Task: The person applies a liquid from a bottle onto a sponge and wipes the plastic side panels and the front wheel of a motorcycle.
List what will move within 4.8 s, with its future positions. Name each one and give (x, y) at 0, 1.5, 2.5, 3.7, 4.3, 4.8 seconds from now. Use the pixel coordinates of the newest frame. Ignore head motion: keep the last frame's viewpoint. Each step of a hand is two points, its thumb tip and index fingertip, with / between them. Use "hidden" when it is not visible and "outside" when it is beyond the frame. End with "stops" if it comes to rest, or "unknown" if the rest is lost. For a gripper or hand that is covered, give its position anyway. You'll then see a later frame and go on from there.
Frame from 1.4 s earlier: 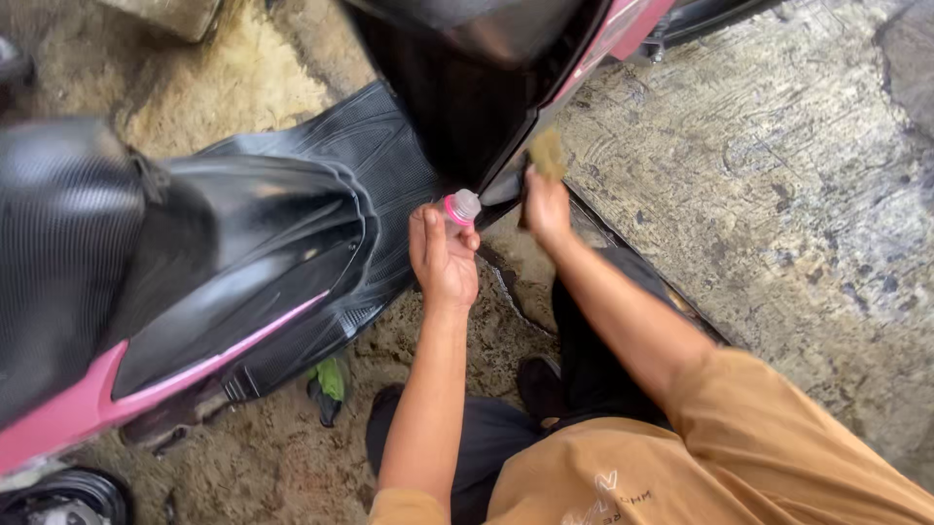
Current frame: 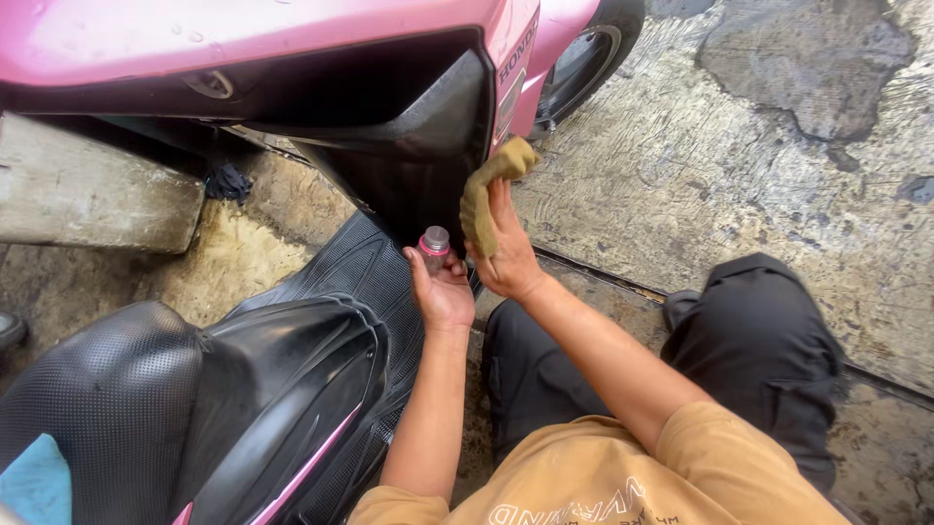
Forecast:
small clear bottle with pink ring: (433, 249) hidden outside (433, 187) (430, 209) (422, 224)
olive-yellow sponge: (486, 193) (421, 170) outside (522, 103) (525, 194) (503, 244)
left hand: (403, 252)/(430, 243) (416, 224)/(423, 208) outside (386, 211)/(403, 196) (383, 231)/(407, 211) (385, 235)/(420, 218)
right hand: (465, 229)/(481, 171) (455, 187)/(419, 145) (587, 18)/outside (504, 164)/(512, 100) (507, 227)/(506, 232) (490, 250)/(487, 225)

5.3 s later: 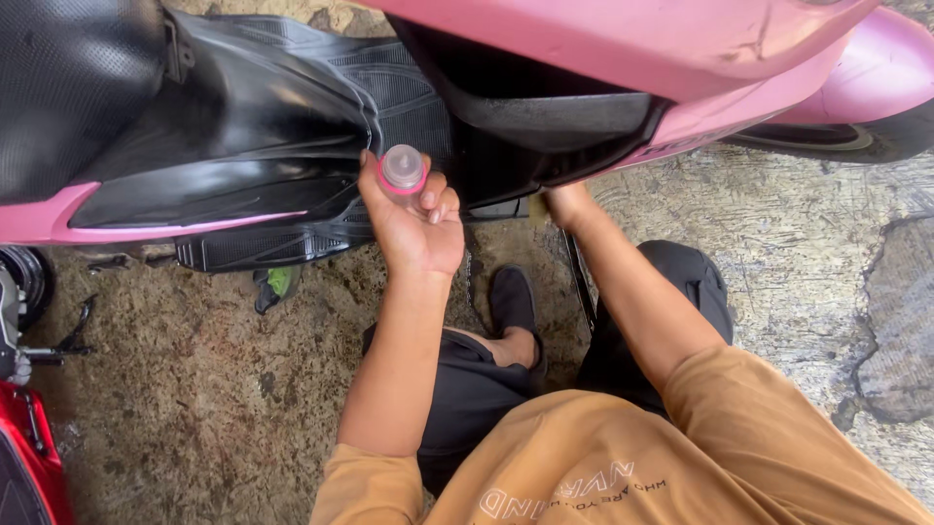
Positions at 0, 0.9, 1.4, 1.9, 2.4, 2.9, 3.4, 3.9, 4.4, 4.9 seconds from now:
small clear bottle with pink ring: (403, 172) (450, 176) (435, 166) (443, 161) (414, 179) (413, 161) (411, 159) (399, 169) (422, 173) (511, 205)
olive-yellow sponge: (537, 207) hidden hidden (542, 212) (553, 218) (533, 220) (535, 223) (574, 212) (663, 189) (674, 172)
left hand: (359, 154)/(408, 163) (413, 149)/(457, 169) (397, 143)/(441, 158) (400, 135)/(445, 150) (370, 153)/(422, 168) (371, 140)/(419, 154) (368, 141)/(419, 151) (351, 145)/(405, 159) (377, 148)/(430, 164) (444, 182)/(483, 181)
right hand: (534, 165)/(531, 169) (525, 136)/(527, 133) (514, 123)/(516, 127) (575, 140)/(534, 147) (598, 140)/(544, 150) (539, 191)/(533, 182) (554, 176)/(527, 172) (552, 173)/(539, 172) (738, 132)/(676, 82) (616, 189)/(687, 141)

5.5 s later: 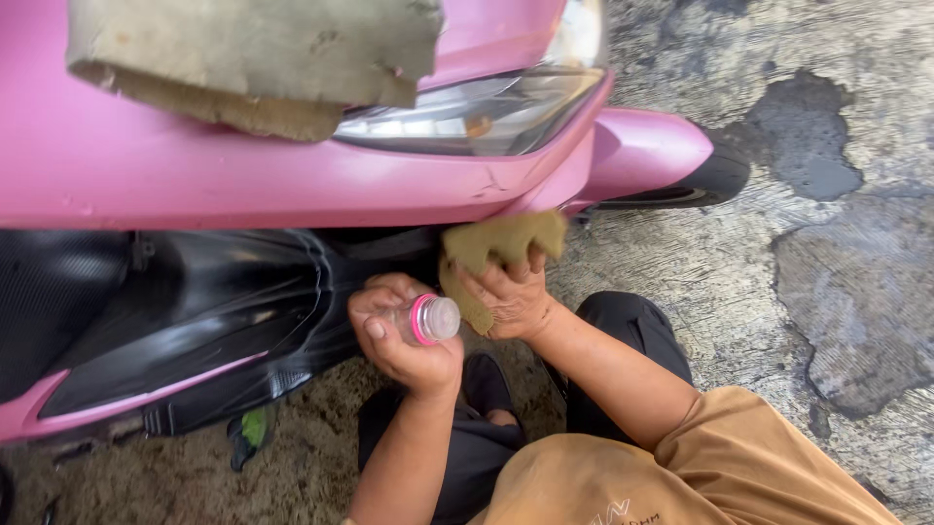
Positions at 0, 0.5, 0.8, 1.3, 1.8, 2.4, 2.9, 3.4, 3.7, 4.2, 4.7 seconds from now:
small clear bottle with pink ring: (423, 321) (533, 303) (531, 293) (547, 252) (531, 236) (543, 201) (603, 133) (585, 64) (578, 85) (564, 199) (538, 215)
olive-yellow sponge: (493, 251) (594, 162) (633, 101) (617, 67) (596, 93) (574, 119) (707, 60) (672, 12) (670, 12) (595, 99) (583, 49)
left hand: (371, 323)/(395, 299) (502, 274)/(522, 288) (504, 266)/(534, 284) (525, 226)/(546, 244) (510, 212)/(536, 228) (523, 178)/(541, 186) (587, 113)/(571, 95) (595, 45)/(569, 49) (559, 69)/(556, 71) (530, 185)/(564, 187) (510, 203)/(543, 207)
right hand: (465, 311)/(459, 269) (539, 205)/(542, 150) (606, 147)/(615, 103) (615, 93)/(618, 52) unknown

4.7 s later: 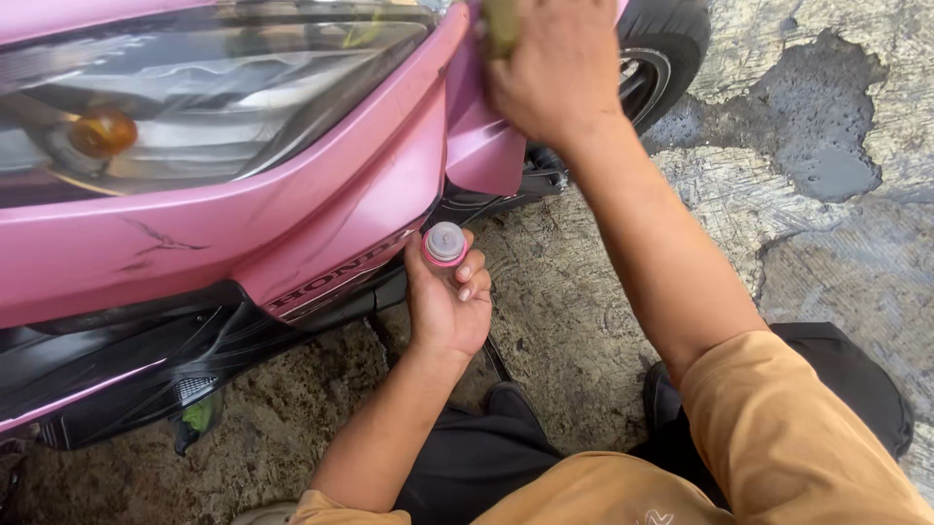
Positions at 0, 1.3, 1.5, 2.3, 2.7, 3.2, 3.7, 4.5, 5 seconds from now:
small clear bottle with pink ring: (445, 248) (435, 289) (418, 281) (443, 256) (448, 248) (454, 242) (452, 253) (477, 233) (479, 233)
olive-yellow sponge: (499, 25) (461, 216) (457, 235) (562, 183) (553, 136) (584, 133) (615, 131) (558, 136) (576, 173)
left hand: (410, 231)/(451, 238) (399, 269)/(440, 280) (386, 266)/(425, 270) (412, 233)/(447, 243) (419, 229)/(455, 241) (427, 222)/(460, 234) (423, 228)/(461, 242) (452, 214)/(480, 230) (450, 212)/(479, 226)
right hand: (479, 84)/(482, 16) (422, 246)/(419, 236) (479, 261)/(466, 239) (565, 213)/(573, 169) (548, 157)/(545, 140) (519, 162)/(519, 141) (609, 146)/(601, 126) (545, 162)/(545, 163) (583, 149)/(572, 145)

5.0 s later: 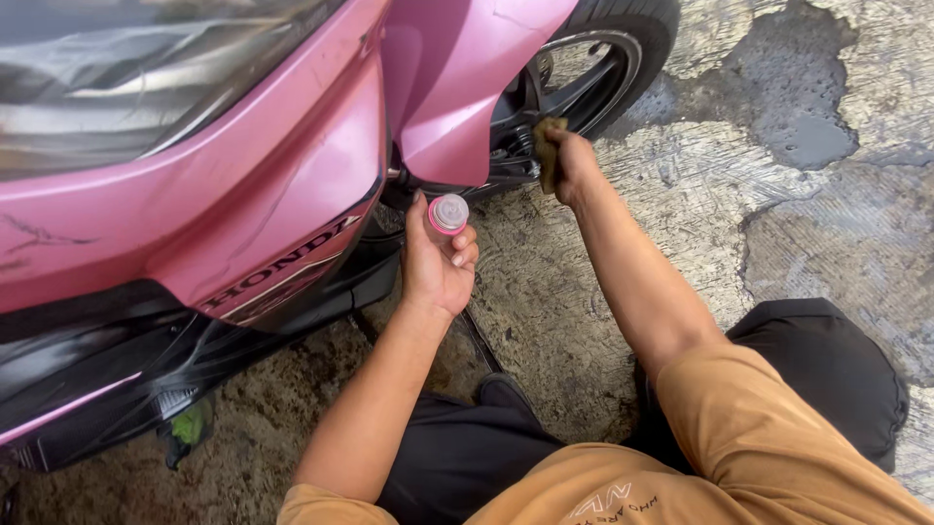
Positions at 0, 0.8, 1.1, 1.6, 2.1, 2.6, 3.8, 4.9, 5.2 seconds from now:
small clear bottle with pink ring: (447, 217) (415, 265) (428, 313) (433, 235) (444, 231) (462, 219) (426, 255) (486, 224) (484, 225)
olive-yellow sponge: (547, 150) (468, 199) (386, 250) (519, 207) (551, 91) (555, 84) (594, 106) (588, 124) (608, 95)
left hand: (414, 197)/(446, 210) (384, 243)/(419, 256) (386, 271)/(421, 282) (403, 215)/(430, 228) (418, 210)/(447, 225) (437, 198)/(463, 215) (401, 227)/(436, 243) (459, 189)/(482, 213) (457, 193)/(481, 215)
right hand: (553, 124)/(541, 122) (454, 230)/(457, 207) (404, 269)/(388, 243) (546, 206)/(546, 190) (554, 144)/(551, 103) (558, 105)/(550, 99) (600, 101)/(595, 89) (610, 125)/(607, 114) (616, 87)/(611, 86)

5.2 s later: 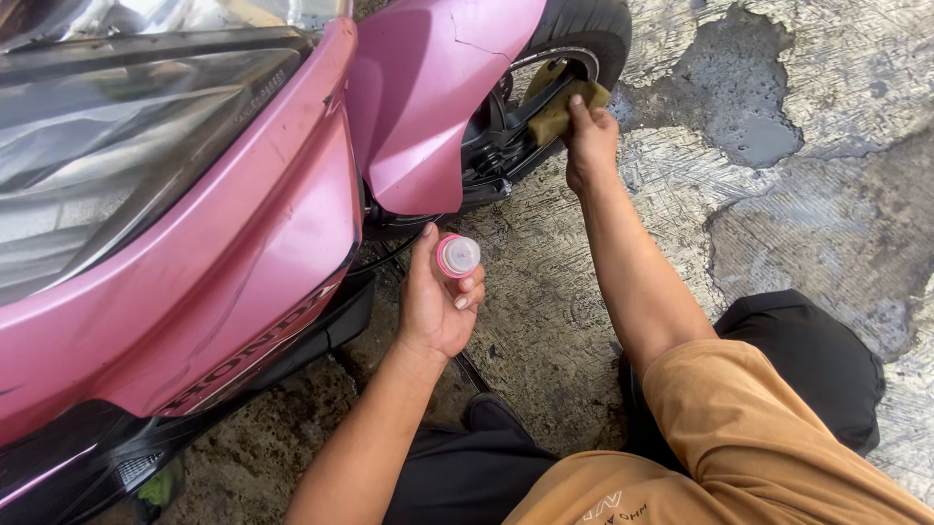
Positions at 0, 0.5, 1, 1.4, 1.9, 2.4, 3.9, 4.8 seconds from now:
small clear bottle with pink ring: (457, 258) (441, 250) (425, 268) (393, 292) (383, 288) (378, 291) (356, 290) (376, 273)
olive-yellow sponge: (565, 111) (527, 146) (551, 171) (510, 191) (461, 214) (417, 236) hidden (484, 127)
left hand: (425, 228)/(453, 248) (412, 223)/(436, 241) (397, 241)/(424, 261) (369, 269)/(396, 277) (362, 271)/(382, 281) (354, 272)/(379, 278) (329, 269)/(354, 271) (356, 257)/(378, 264)
right hand: (573, 103)/(567, 102) (530, 165)/(535, 133) (534, 206)/(541, 183) (473, 210)/(470, 204) (453, 225)/(456, 209) (415, 264)/(411, 245) (368, 200)/(369, 189) (481, 132)/(491, 134)

